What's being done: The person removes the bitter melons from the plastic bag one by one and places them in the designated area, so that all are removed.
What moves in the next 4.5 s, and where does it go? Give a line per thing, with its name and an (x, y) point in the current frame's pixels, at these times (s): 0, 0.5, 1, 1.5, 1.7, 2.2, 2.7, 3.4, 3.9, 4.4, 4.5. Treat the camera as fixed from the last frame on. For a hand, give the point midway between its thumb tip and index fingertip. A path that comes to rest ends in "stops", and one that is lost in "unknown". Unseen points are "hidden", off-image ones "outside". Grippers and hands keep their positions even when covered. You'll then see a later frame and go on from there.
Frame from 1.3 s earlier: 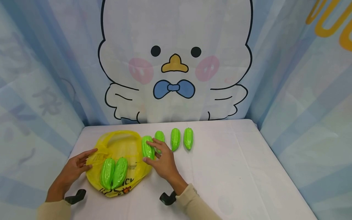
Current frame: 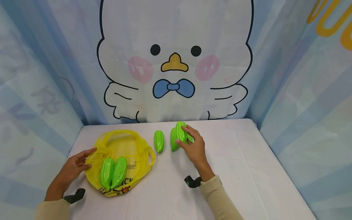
green bitter melon: (181, 133) (192, 131) (200, 132) (202, 134) (203, 134) (202, 136) (202, 137) (199, 137) stops
right hand: (180, 133) (191, 131) (199, 132) (201, 133) (202, 133) (202, 135) (201, 136) (193, 133) (182, 134) (168, 138) (166, 139)

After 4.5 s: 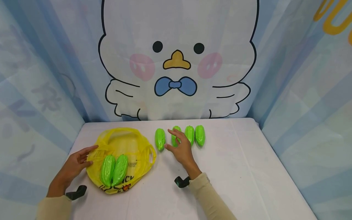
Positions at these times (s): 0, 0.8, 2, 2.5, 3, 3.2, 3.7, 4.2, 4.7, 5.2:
green bitter melon: (120, 170) (120, 170) (120, 170) (120, 170) (120, 170) (120, 170) (121, 168) (123, 167) (127, 164) (133, 160)
right hand: (167, 137) (153, 143) (135, 152) (129, 157) (121, 161) (118, 163) (116, 165) (119, 167) (123, 163) (128, 158)

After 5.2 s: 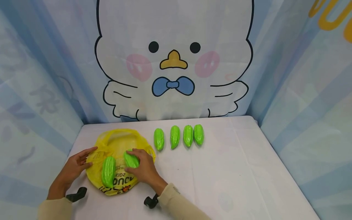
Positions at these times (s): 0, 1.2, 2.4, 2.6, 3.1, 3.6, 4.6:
green bitter melon: (132, 161) (152, 147) (173, 137) (174, 138) (177, 137) (180, 136) (188, 135)
right hand: (127, 159) (149, 144) (169, 134) (170, 135) (174, 134) (177, 133) (185, 132)

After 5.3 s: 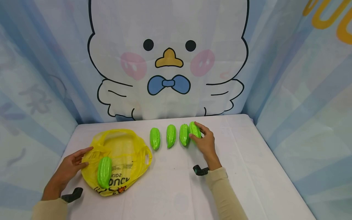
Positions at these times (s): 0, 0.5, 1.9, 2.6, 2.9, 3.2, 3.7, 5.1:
green bitter melon: (195, 131) (205, 130) (208, 132) (205, 133) stops
right hand: (193, 128) (202, 126) (207, 128) (205, 124) (199, 122) (192, 122) (180, 125) (151, 137)

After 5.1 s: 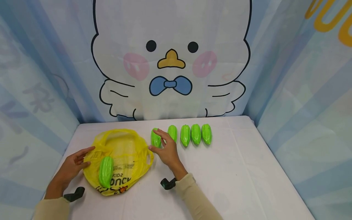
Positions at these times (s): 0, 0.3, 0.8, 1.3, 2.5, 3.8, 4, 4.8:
green bitter melon: (106, 171) (106, 171) (106, 171) (106, 171) (107, 172) (112, 166) (114, 163) (129, 153)
right hand: (152, 138) (145, 140) (135, 146) (125, 153) (106, 166) (108, 165) (112, 162) (127, 151)

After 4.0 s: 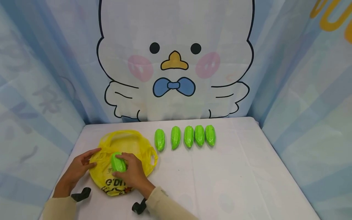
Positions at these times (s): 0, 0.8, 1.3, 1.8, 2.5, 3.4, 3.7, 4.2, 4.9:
green bitter melon: (119, 164) (133, 153) (143, 148) (152, 145) (166, 141) (182, 137) (187, 136) (195, 134) (205, 131)
right hand: (116, 162) (131, 152) (142, 145) (151, 141) (164, 137) (181, 134) (186, 132) (194, 130) (204, 128)

